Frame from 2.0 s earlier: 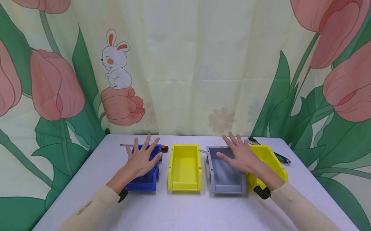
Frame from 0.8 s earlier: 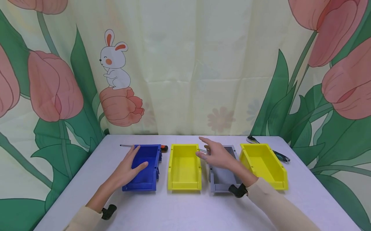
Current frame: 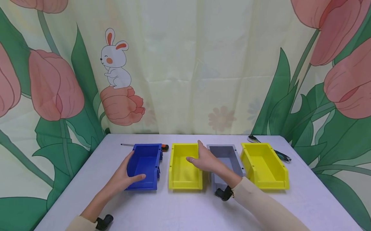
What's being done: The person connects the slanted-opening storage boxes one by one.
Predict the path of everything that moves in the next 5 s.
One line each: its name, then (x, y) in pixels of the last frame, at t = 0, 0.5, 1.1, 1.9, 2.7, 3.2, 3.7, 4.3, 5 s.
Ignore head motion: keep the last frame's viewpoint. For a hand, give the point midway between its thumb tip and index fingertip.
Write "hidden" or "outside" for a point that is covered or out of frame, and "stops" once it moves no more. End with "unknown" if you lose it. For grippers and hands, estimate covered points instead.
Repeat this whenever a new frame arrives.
yellow plastic storage bin: (185, 166) (185, 167) (186, 166) (185, 166) (178, 161) (175, 157) stops
right hand: (195, 150) (198, 154) (199, 155) (197, 154) (192, 148) (189, 144) stops

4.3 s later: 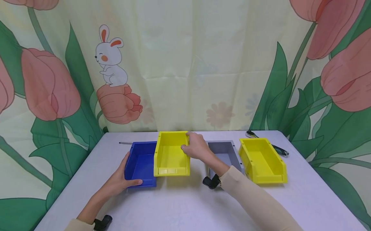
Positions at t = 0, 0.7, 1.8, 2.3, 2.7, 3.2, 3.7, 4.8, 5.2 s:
right hand: (187, 140) (186, 141) (186, 143) (185, 144) (179, 138) (161, 143) (157, 148) (157, 150) (157, 151)

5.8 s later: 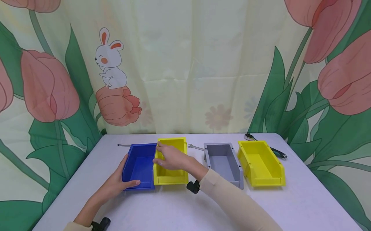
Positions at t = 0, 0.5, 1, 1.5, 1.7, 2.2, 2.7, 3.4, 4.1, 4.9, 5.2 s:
gray plastic storage bin: (223, 166) (223, 166) (223, 166) (223, 166) (223, 166) (223, 166) (223, 166) (223, 166) (223, 166) (218, 161) (213, 159)

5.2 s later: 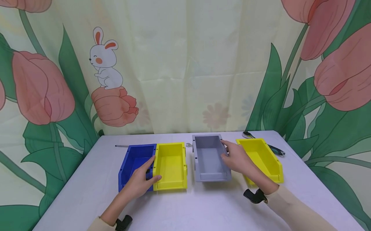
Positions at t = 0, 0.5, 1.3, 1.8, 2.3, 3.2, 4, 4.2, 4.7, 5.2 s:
gray plastic storage bin: (210, 158) (205, 155) (203, 155) stops
right hand: (224, 148) (219, 145) (217, 144) (216, 144) (216, 144) (215, 146) (204, 143) (198, 143) (187, 149) (186, 150)

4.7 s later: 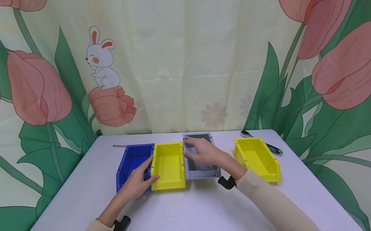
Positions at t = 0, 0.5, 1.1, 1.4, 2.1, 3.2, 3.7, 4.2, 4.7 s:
right hand: (185, 148) (184, 149) (183, 151) (183, 151) (183, 153) (183, 154) (183, 154) stops

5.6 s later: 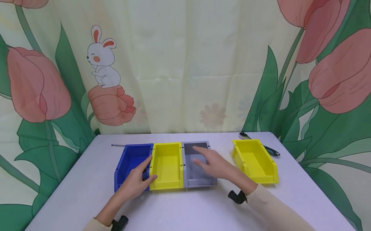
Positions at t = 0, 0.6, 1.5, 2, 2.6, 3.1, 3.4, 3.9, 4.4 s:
yellow plastic storage bin: (255, 162) (255, 162) (255, 161) (255, 161) (250, 159) (241, 155) (236, 155) (233, 155) (233, 156)
right hand: (195, 155) (251, 147) (270, 157) (270, 158) (265, 154) (256, 151) (251, 150) (248, 150) (247, 152)

